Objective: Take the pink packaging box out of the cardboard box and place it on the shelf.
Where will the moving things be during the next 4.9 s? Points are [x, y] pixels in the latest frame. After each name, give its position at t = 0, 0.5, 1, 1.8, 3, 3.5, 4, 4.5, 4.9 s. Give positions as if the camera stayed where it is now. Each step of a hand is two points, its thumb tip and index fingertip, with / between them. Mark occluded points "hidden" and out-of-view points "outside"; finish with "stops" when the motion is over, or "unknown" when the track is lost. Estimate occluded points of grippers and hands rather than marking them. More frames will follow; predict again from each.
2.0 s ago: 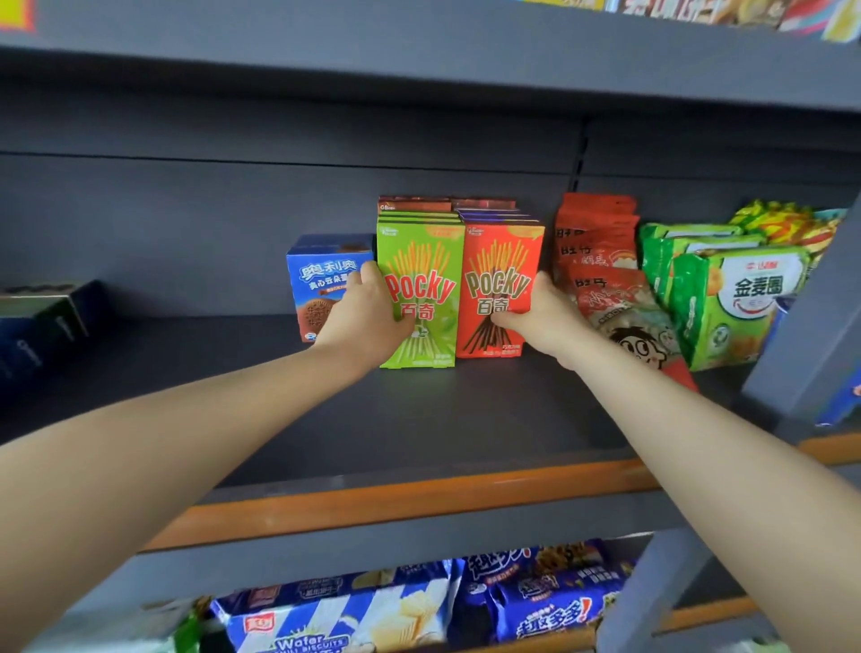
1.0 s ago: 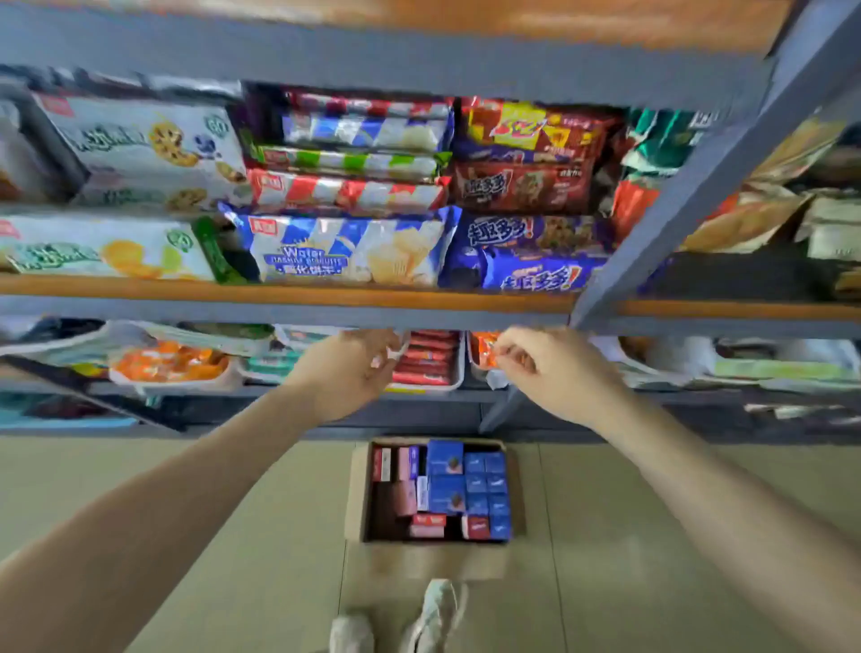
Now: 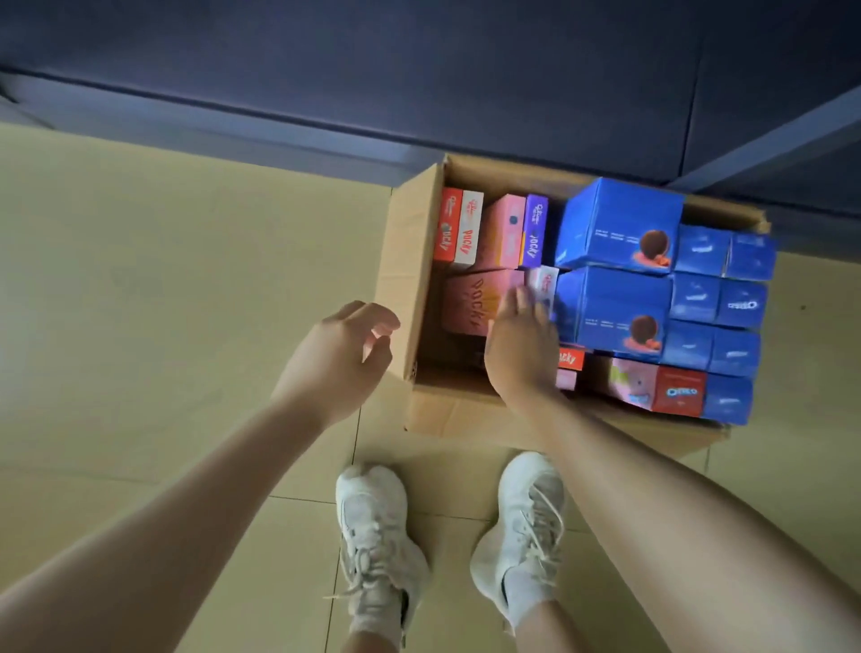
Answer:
pink Pocky box: [478, 302] [459, 310] [507, 333] [421, 351] hidden hidden hidden hidden hidden
pink Pocky box: [564, 380] [564, 380] [538, 372] [501, 362] hidden hidden hidden hidden hidden
left hand: [376, 336]/[399, 322] [373, 335]/[390, 316] [457, 339]/[446, 289] [426, 353]/[400, 336] unknown
right hand: [504, 317]/[514, 284] [477, 303]/[508, 276] [535, 322]/[545, 299] [512, 375]/[512, 348] unknown

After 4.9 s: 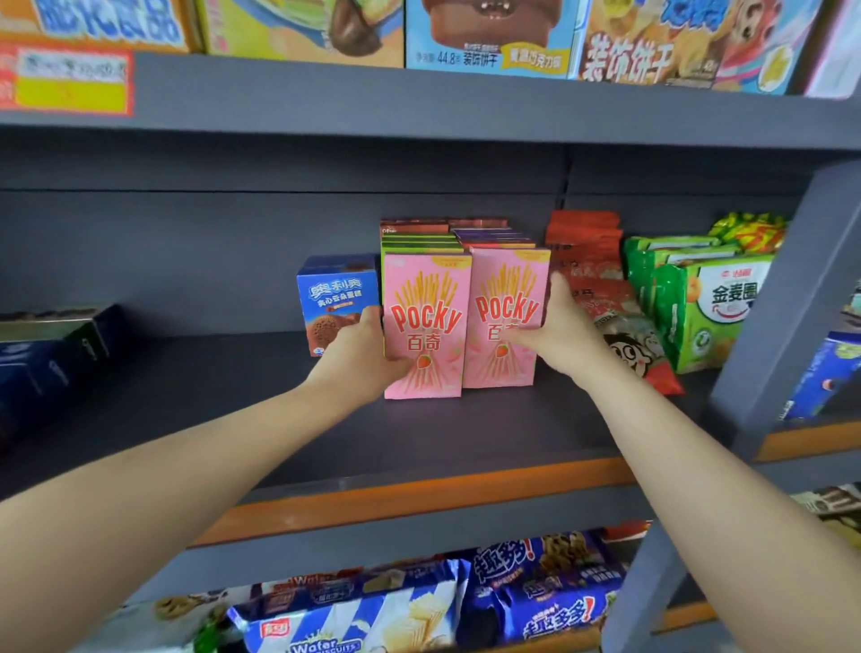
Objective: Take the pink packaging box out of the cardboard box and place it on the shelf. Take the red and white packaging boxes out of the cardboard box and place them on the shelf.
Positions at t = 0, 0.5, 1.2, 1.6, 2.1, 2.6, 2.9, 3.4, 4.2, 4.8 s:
pink Pocky box: [425, 324] [430, 323] [431, 323] [425, 321] [452, 344] hidden hidden hidden hidden hidden
pink Pocky box: [506, 316] [505, 311] [508, 296] stops
left hand: [415, 354]/[388, 325] [421, 358]/[395, 328] [420, 369]/[405, 336] [415, 364]/[408, 341] [496, 529]/[505, 451] outside outside outside outside outside
right hand: [496, 334]/[536, 274] [495, 336]/[532, 294] [453, 320]/[450, 245] [445, 317]/[445, 239] [572, 419]/[546, 414] outside outside outside outside outside

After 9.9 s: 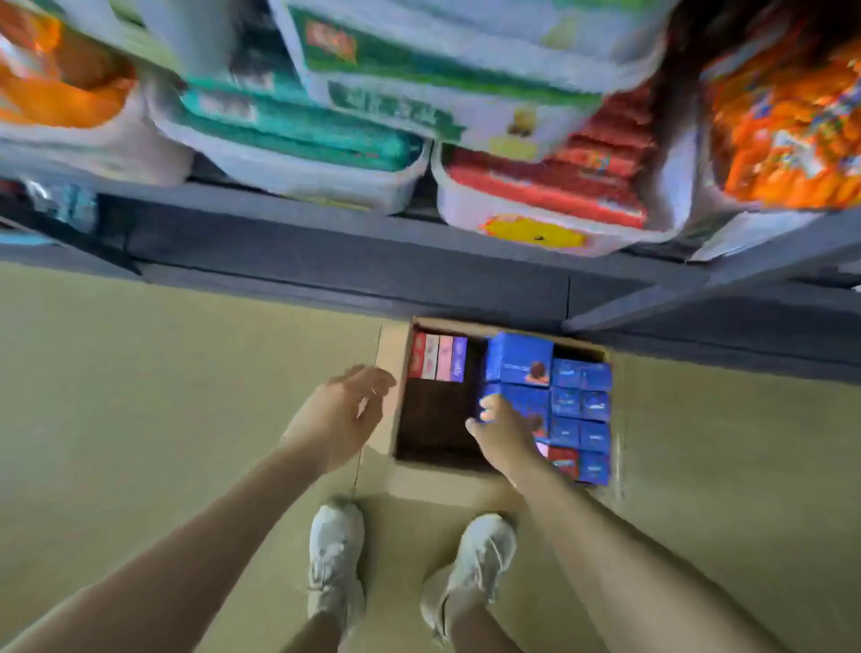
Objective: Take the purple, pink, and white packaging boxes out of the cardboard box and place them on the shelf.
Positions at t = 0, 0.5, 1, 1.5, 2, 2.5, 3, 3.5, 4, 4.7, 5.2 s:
purple Pocky box: [459, 358] [460, 350] [464, 354] [420, 375] [337, 390] [329, 380] hidden hidden hidden hidden hidden
pink Pocky box: [445, 358] [447, 352] [451, 376] [428, 419] [358, 416] [357, 410] [495, 370] hidden hidden hidden hidden
white Pocky box: [430, 357] [430, 357] [430, 357] [430, 357] [430, 358] [451, 376] outside hidden hidden hidden hidden
left hand: [369, 391]/[392, 380] [368, 382]/[383, 375] [379, 379]/[394, 367] [423, 438]/[417, 395] [356, 422]/[346, 399] [358, 415]/[341, 391] [506, 453]/[354, 281] unknown
right hand: [468, 419]/[478, 404] [440, 358]/[466, 346] [452, 378]/[479, 346] [459, 385]/[457, 359] [413, 372]/[425, 359] [466, 385]/[469, 375] outside unknown

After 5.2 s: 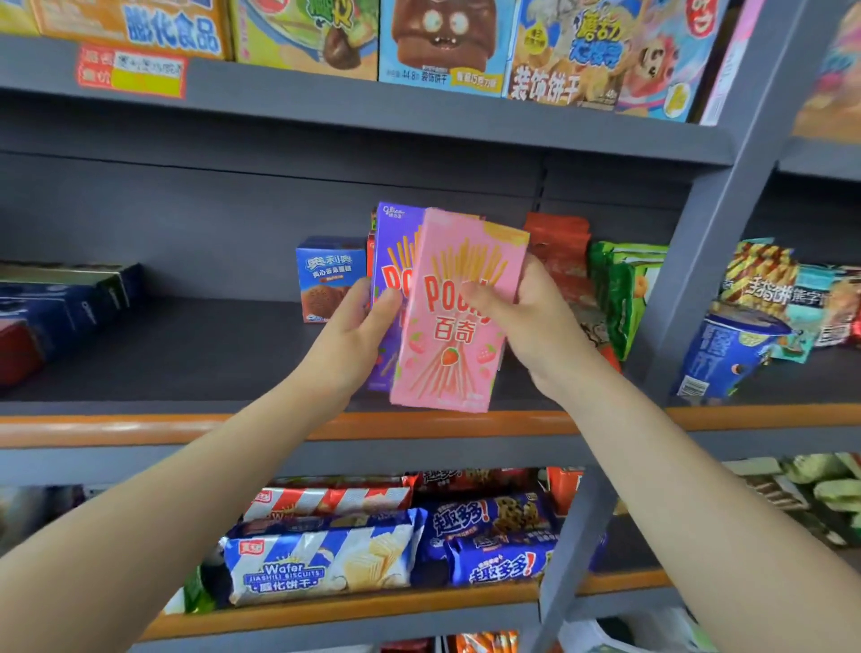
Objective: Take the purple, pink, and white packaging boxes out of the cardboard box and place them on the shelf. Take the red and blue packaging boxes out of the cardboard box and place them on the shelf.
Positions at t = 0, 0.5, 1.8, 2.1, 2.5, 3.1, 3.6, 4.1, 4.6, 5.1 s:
purple Pocky box: [394, 289] [397, 320] [388, 292] stops
pink Pocky box: [457, 310] [511, 322] [518, 332] stops
left hand: [399, 289]/[406, 298] [392, 328]/[380, 291] [410, 406]/[413, 359] outside outside outside outside outside outside outside
right hand: [458, 287]/[469, 258] [516, 301]/[533, 282] [567, 416]/[560, 395] outside outside outside outside outside outside outside

